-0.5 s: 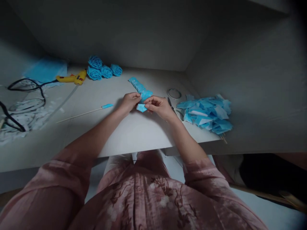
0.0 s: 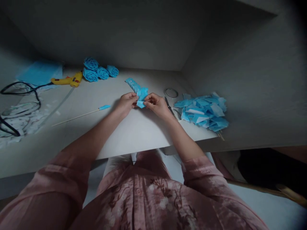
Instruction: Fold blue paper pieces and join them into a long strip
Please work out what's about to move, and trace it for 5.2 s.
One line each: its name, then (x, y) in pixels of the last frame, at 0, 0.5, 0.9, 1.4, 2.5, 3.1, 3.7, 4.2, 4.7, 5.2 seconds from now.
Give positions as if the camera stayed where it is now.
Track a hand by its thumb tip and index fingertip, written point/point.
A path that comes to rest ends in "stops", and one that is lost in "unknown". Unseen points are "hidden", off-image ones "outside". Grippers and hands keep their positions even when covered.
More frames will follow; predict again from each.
folded blue paper strip: (140, 92) (140, 92) (140, 92) (140, 92) (140, 91) (140, 92) (139, 96) (133, 97) (132, 94) (131, 93)
left hand: (139, 97)/(139, 97) (140, 97)/(138, 96) (141, 96)/(138, 96) (139, 96)/(137, 96) (142, 98)/(139, 95) (141, 99)/(134, 95) (135, 93)/(136, 94) (131, 92)/(123, 82) (122, 84)/(117, 75) (124, 77)/(130, 73)
right hand: (143, 103)/(146, 102) (145, 102)/(147, 98) (144, 102)/(147, 98) (142, 103)/(146, 100) (146, 94)/(149, 93) (144, 97)/(146, 84) (146, 102)/(141, 88) (140, 109)/(136, 94) (140, 105)/(142, 95) (147, 99)/(149, 94)

